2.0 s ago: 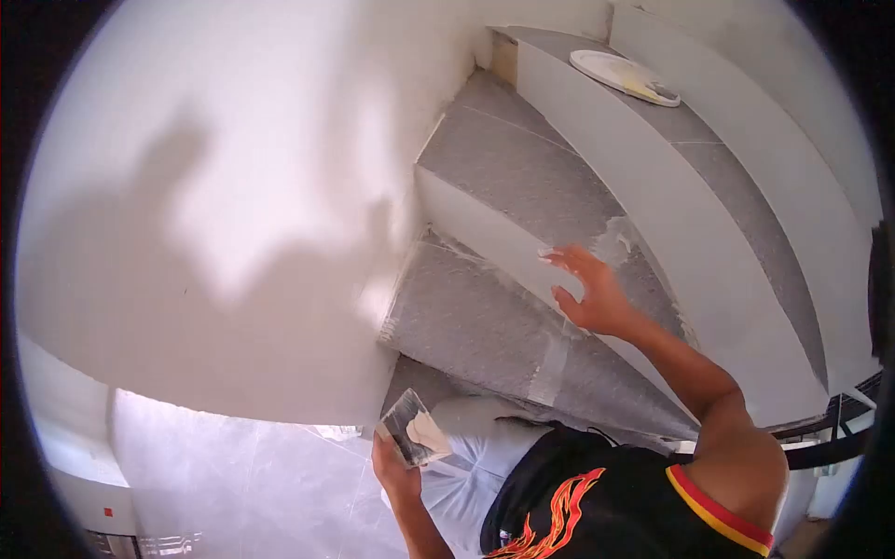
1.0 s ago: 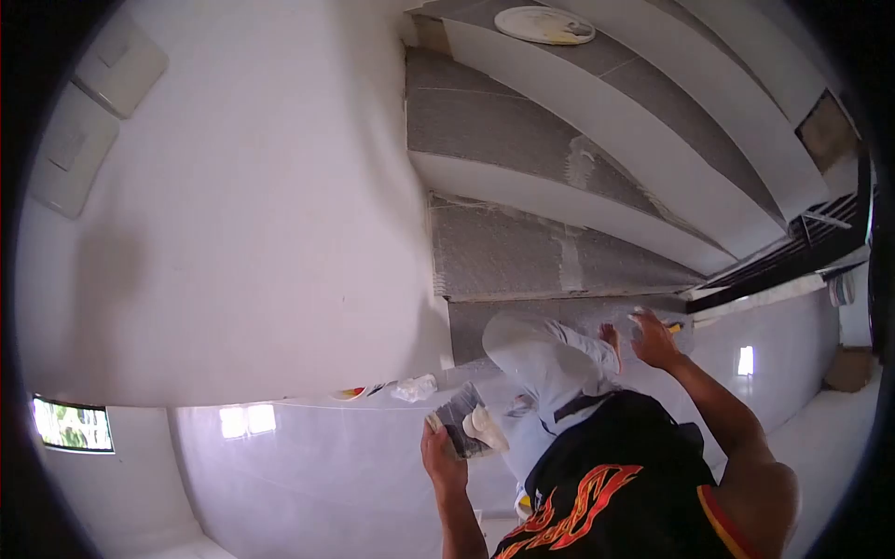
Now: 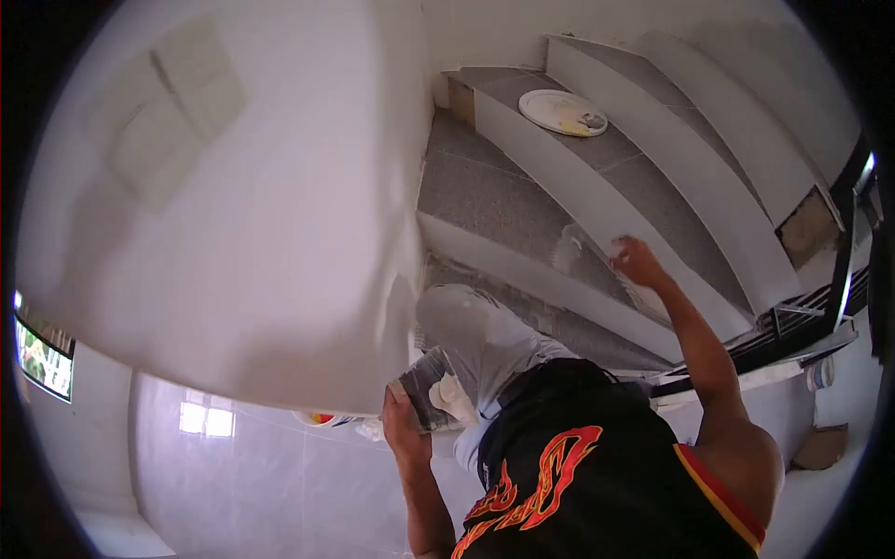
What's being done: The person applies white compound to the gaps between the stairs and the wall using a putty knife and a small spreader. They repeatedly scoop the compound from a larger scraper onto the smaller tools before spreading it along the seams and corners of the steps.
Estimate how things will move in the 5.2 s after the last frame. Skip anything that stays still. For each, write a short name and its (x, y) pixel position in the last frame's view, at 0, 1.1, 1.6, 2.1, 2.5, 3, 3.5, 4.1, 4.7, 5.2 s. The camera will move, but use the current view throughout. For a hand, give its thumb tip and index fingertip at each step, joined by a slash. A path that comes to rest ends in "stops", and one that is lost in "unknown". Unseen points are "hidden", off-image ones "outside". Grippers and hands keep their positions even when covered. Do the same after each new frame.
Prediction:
wide metal scraper: (434, 393) (456, 54) (429, 81) (429, 89) (392, 112) (395, 100) (397, 73) (428, 94) (434, 102) (451, 111)
small yellow plastic spreader: (573, 127) (516, 48) (498, 41) (491, 52) (406, 87) (421, 89) (409, 58) (451, 76) (447, 78) (474, 95)
left hand: (401, 393)/(405, 373) (447, 53)/(449, 54) (420, 80)/(421, 82) (419, 88)/(419, 91) (384, 114)/(388, 114) (384, 101)/(387, 100) (388, 72)/(392, 73) (421, 92)/(422, 96) (427, 101)/(428, 104) (446, 108)/(446, 113)
right hand: (610, 258)/(613, 244) (517, 48)/(527, 53) (498, 39)/(498, 38) (495, 50)/(495, 49) (411, 86)/(407, 84) (433, 88)/(420, 85) (421, 56)/(410, 55) (452, 77)/(452, 78) (447, 79)/(449, 79) (475, 94)/(476, 95)

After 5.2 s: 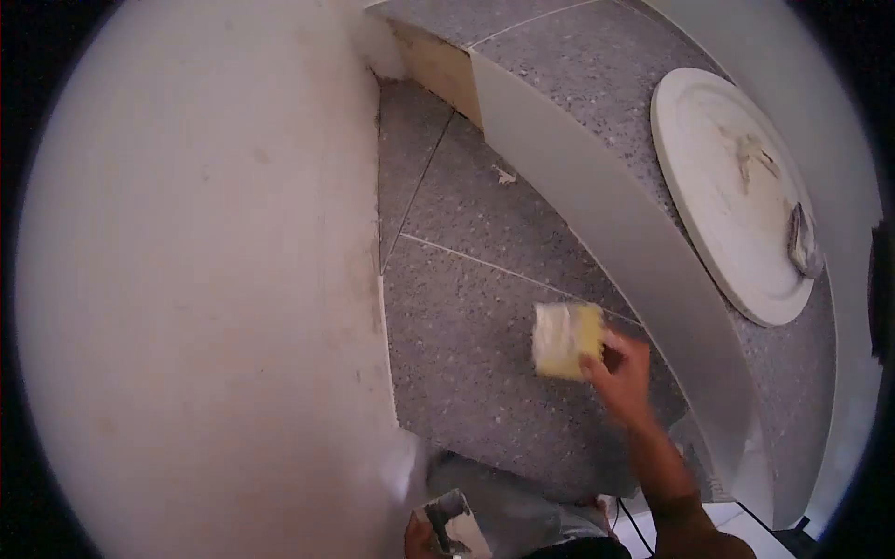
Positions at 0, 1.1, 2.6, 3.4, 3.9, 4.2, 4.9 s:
wide metal scraper: (453, 527) outside hidden hidden hidden hidden hidden
small yellow plastic spreader: (568, 340) (401, 285) hidden (655, 539) (653, 519) hidden hidden
left hand: (424, 519)/(429, 501) outside unknown
right hand: (581, 354)/(583, 333) (373, 330)/(379, 311) unknown

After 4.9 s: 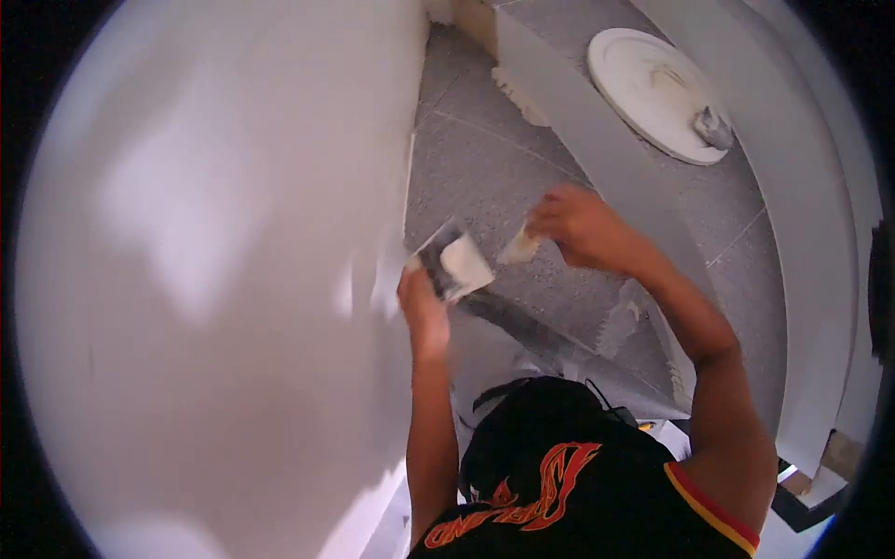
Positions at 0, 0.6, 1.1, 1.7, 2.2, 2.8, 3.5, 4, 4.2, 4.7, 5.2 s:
wide metal scraper: (452, 263) (481, 202) (440, 180) (420, 175) (406, 318) (364, 423) (566, 502) (607, 428) (560, 490) (421, 501) (443, 434)
small yellow plastic spreader: (523, 243) (551, 78) (481, 37) (466, 52) (538, 150) (464, 425) (602, 454) (723, 357) (792, 221) (752, 221) (685, 141)
left hand: (430, 263)/(435, 251) (459, 195)/(462, 192) (418, 176)/(424, 172) (408, 173)/(408, 170) (372, 320)/(380, 305) (333, 425)/(342, 407) (547, 523)/(538, 500) (583, 445)/(592, 426) (513, 509)/(532, 471) (372, 503)/(385, 475) (398, 428)/(414, 399)
right hand: (556, 237)/(531, 232) (531, 71)/(534, 70) (494, 37)/(494, 37) (470, 48)/(471, 48) (552, 145)/(547, 139) (487, 437)/(465, 426) (612, 469)/(601, 453) (730, 379)/(733, 354) (787, 241)/(784, 230) (761, 239)/(751, 232) (512, 483)/(487, 441)

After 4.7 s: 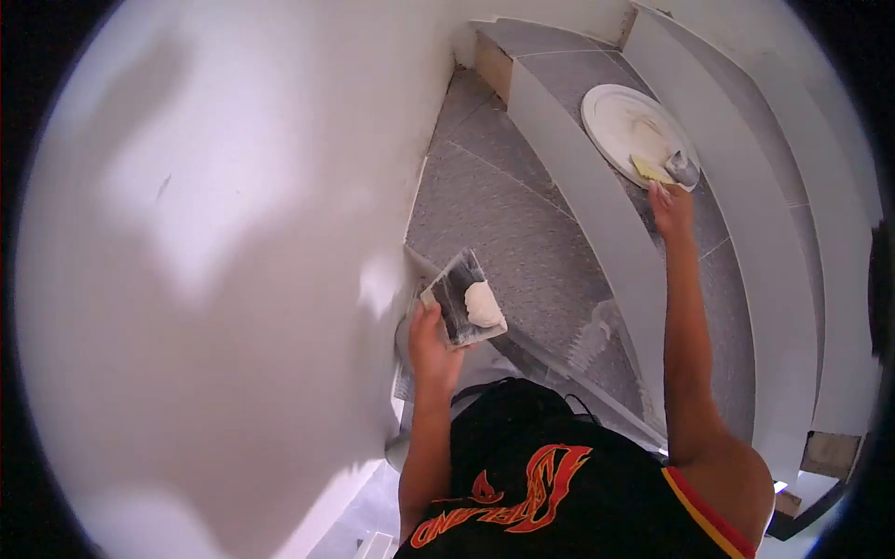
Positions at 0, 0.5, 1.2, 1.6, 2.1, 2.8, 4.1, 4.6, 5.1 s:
wide metal scraper: (466, 300) (474, 276) (465, 180) (456, 148) (453, 143) (441, 161) (511, 276) (473, 169) (490, 129)
left hand: (431, 302)/(442, 284) (447, 268)/(457, 255) (456, 178)/(454, 174) (445, 144)/(450, 144) (443, 140)/(446, 140) (430, 157)/(434, 157) (493, 271)/(501, 264) (460, 163)/(468, 163) (483, 122)/(483, 127)
right hand: (658, 178)/(653, 178) (524, 276)/(510, 237) (516, 127)/(516, 110) (496, 84)/(495, 79) (495, 87)/(493, 83) (497, 104)/(498, 102) (566, 278)/(539, 247) (535, 100)/(525, 84) (518, 70)/(519, 68)

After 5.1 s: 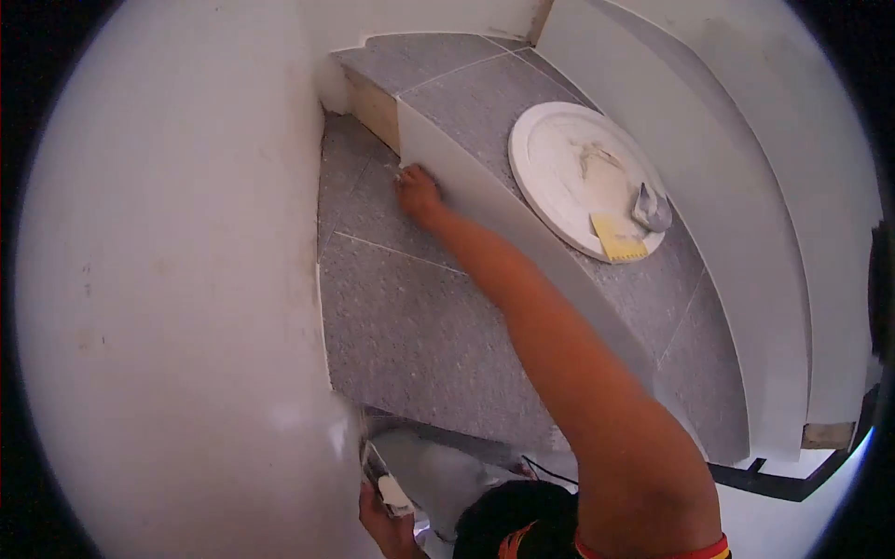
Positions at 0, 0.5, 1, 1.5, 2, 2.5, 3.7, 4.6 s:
wide metal scraper: (386, 482) outside outside outside hidden outside outside outside
small yellow plastic spreader: (617, 239) (617, 239) (617, 239) (617, 239) (775, 558) (743, 494) (614, 534) outside
left hand: (369, 483)/(373, 465) outside outside outside unknown
right hand: (402, 188)/(401, 177) (534, 409)/(528, 391) outside outside unknown

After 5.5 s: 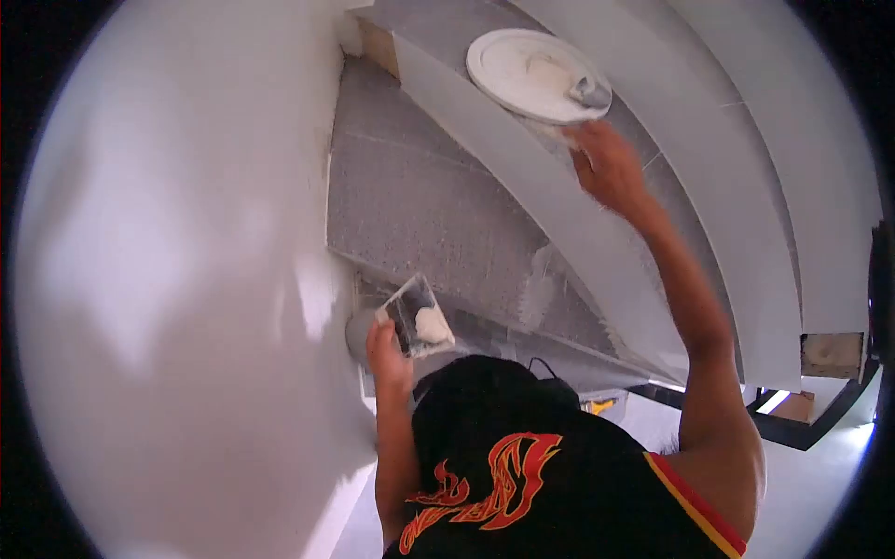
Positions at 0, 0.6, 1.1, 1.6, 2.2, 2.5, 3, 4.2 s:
wide metal scraper: (417, 319) (347, 335) (276, 558) outside (287, 427) (325, 403) (439, 391) (454, 412)
small yellow plastic spreader: (550, 131) (513, 26) (374, 199) outside (281, 461) (369, 334) (507, 299) (596, 408)
left hand: (388, 316)/(394, 300) (317, 340)/(325, 319) (252, 553)/(262, 543) outside (274, 435)/(279, 426) (310, 408)/(316, 393) (415, 395)/(418, 375) (436, 406)/(444, 393)
right hand: (581, 149)/(570, 130) (519, 20)/(519, 17) (393, 204)/(407, 167) outside (302, 441)/(279, 440) (398, 329)/(372, 320) (513, 302)/(511, 289) (596, 415)/(596, 414)

